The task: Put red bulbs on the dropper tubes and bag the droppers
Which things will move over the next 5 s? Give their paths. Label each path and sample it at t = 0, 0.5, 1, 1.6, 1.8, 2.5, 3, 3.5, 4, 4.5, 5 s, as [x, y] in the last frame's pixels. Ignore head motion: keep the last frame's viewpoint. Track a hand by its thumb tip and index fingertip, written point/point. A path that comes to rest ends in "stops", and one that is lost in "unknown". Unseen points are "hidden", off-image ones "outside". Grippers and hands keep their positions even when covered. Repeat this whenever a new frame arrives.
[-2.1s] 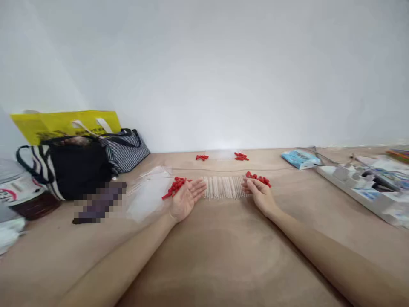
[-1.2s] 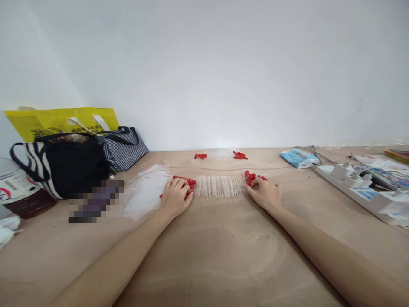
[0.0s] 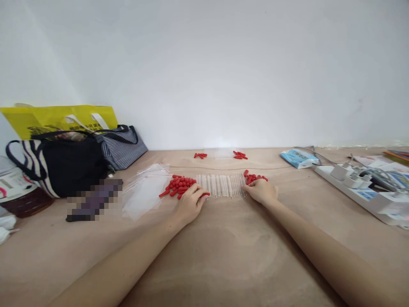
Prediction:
red rubber bulb: [204, 194] [202, 191] [204, 192] [204, 195] [204, 195] [206, 202] [206, 205] [207, 199] [210, 201] [211, 202] [213, 203]
clear dropper tube: hidden [243, 188] [220, 194] [220, 197] [219, 197] [222, 202] [221, 204] [220, 201] [222, 201] stops
left hand: [206, 195]/[209, 195] [203, 193]/[205, 191] [205, 194]/[210, 189] [208, 195]/[210, 196] [208, 196]/[211, 195] [213, 205]/[214, 205] [214, 207]/[214, 207] [213, 202]/[215, 198] [214, 203]/[217, 199] [216, 204]/[217, 206] [218, 204]/[220, 206]
right hand: [243, 185]/[247, 194] [243, 188]/[244, 192] [234, 197]/[236, 201] [230, 200]/[230, 202] [229, 203]/[224, 202] [231, 203]/[228, 206] [233, 203]/[227, 205] [228, 203]/[224, 203] [230, 202]/[226, 201] [233, 202]/[225, 203] [232, 203]/[226, 205]

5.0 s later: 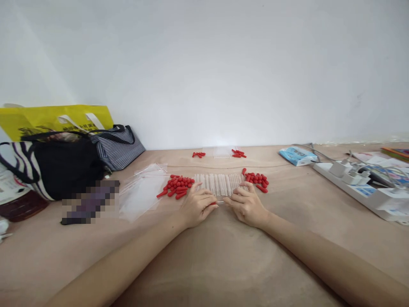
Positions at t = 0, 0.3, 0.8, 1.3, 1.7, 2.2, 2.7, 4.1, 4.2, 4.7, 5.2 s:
red rubber bulb: [212, 203] [210, 202] [210, 202] [210, 202] [212, 205] [210, 200] [266, 168] [263, 173] stops
clear dropper tube: [223, 202] [223, 201] [223, 202] [223, 202] [224, 204] [224, 200] [273, 175] [271, 184] stops
red rubber bulb: hidden hidden hidden hidden hidden hidden hidden [238, 201] [239, 201] [238, 199] [237, 192]
clear dropper tube: hidden hidden hidden hidden hidden hidden hidden hidden hidden [220, 176] [219, 195]
left hand: [217, 204]/[219, 206] [216, 205]/[217, 198] [215, 204]/[215, 205] [216, 204]/[216, 205] [217, 206]/[218, 206] [213, 203]/[214, 195] [209, 200]/[210, 194] [219, 187]/[217, 185] [227, 186]/[223, 182] [232, 181]/[228, 181] [211, 197]/[216, 194]
right hand: [231, 202]/[225, 204] [230, 201]/[225, 201] [231, 203]/[225, 204] [228, 203]/[226, 204] [228, 203]/[226, 204] [232, 200]/[226, 198] [269, 176]/[270, 174] [236, 202]/[238, 203] [235, 204]/[237, 203] [235, 202]/[237, 203] [236, 194]/[234, 191]

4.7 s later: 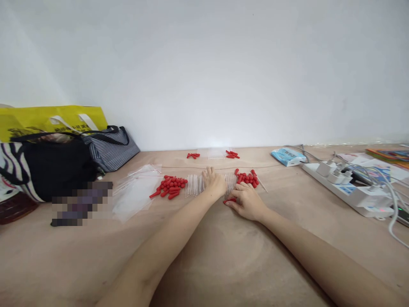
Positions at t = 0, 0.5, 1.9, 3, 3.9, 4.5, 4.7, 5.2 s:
red rubber bulb: [229, 200] [228, 193] [221, 203] [220, 202] [219, 192] [253, 174] [260, 171] [260, 172]
clear dropper tube: [213, 177] [210, 196] [210, 203] [208, 201] [207, 196] [257, 181] [266, 178] [266, 181]
left hand: [224, 182]/[221, 182] [203, 198]/[208, 194] [204, 202]/[213, 203] [208, 201]/[211, 203] [206, 199]/[208, 201] [212, 206]/[214, 198] [211, 205]/[212, 203] [209, 205]/[210, 203]
right hand: [226, 202]/[229, 203] [228, 195]/[225, 192] [220, 205]/[218, 205] [220, 204]/[217, 200] [224, 201]/[224, 201] unknown

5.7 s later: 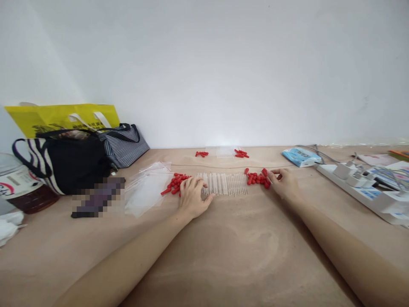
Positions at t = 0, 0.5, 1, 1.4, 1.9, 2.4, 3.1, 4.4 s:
red rubber bulb: [269, 175] [228, 207] [231, 203] [234, 194] [231, 197] [233, 200] [232, 204] [236, 188]
clear dropper tube: hidden hidden [204, 179] [219, 194] [219, 196] [222, 199] [222, 203] [223, 195]
left hand: [212, 194]/[207, 189] [211, 181]/[208, 180] [211, 178]/[208, 179] [212, 194]/[216, 194] [213, 196]/[218, 197] [212, 198]/[221, 199] [216, 203]/[223, 205] [219, 197]/[218, 204]
right hand: [266, 173]/[267, 175] [232, 212]/[229, 206] [228, 206]/[232, 205] [234, 196]/[228, 194] [231, 201]/[227, 200] [229, 202]/[228, 204] [227, 206]/[227, 207] [228, 197]/[227, 191]

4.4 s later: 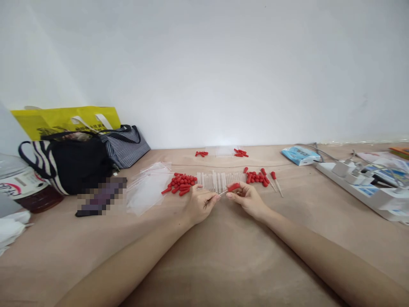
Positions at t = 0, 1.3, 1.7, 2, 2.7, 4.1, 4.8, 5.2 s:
red rubber bulb: [234, 187] hidden hidden [273, 175] stops
clear dropper tube: [221, 194] hidden hidden [279, 188] stops
red rubber bulb: hidden hidden [260, 172] [232, 199] [231, 201] [232, 197] [231, 201] [233, 198]
clear dropper tube: hidden hidden hidden hidden [205, 179] [222, 197] stops
left hand: [218, 196]/[217, 203] [216, 195]/[210, 202] [210, 184]/[206, 188] [215, 177]/[209, 180] [215, 174]/[210, 178] [212, 197]/[222, 197] [216, 200]/[224, 201] [219, 200]/[223, 198]
right hand: [227, 195]/[227, 190] [262, 177]/[262, 177] [261, 176]/[258, 175] [238, 203]/[230, 199] [229, 201]/[229, 202] [230, 201]/[227, 201] [228, 204]/[226, 204] [228, 203]/[226, 201]

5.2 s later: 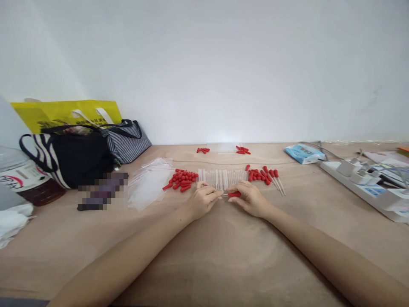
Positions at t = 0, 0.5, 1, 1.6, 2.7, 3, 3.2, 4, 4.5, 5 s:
red rubber bulb: [235, 194] [234, 192] [241, 176] [273, 169] stops
clear dropper tube: [223, 195] [223, 194] [228, 186] [281, 176] [282, 183] stops
red rubber bulb: hidden hidden hidden hidden [241, 184] [235, 196] [234, 195] [237, 187] [235, 190] [234, 193]
clear dropper tube: hidden hidden hidden hidden hidden hidden [208, 177] [223, 188] [223, 189] [223, 192]
left hand: [220, 196]/[224, 195] [220, 196]/[223, 197] [222, 193]/[224, 194] [214, 190]/[214, 190] [213, 179]/[210, 180] [218, 175]/[213, 177] [217, 175]/[213, 177] [214, 188]/[221, 187] [212, 190]/[222, 189] [216, 192]/[223, 193]
right hand: [229, 199]/[227, 197] [230, 196]/[226, 190] [233, 181]/[231, 185] [272, 172]/[276, 175] [246, 187]/[242, 185] [238, 201]/[234, 195] [233, 200]/[232, 194] [239, 190]/[230, 188] [234, 194]/[228, 191] [233, 195]/[230, 195]

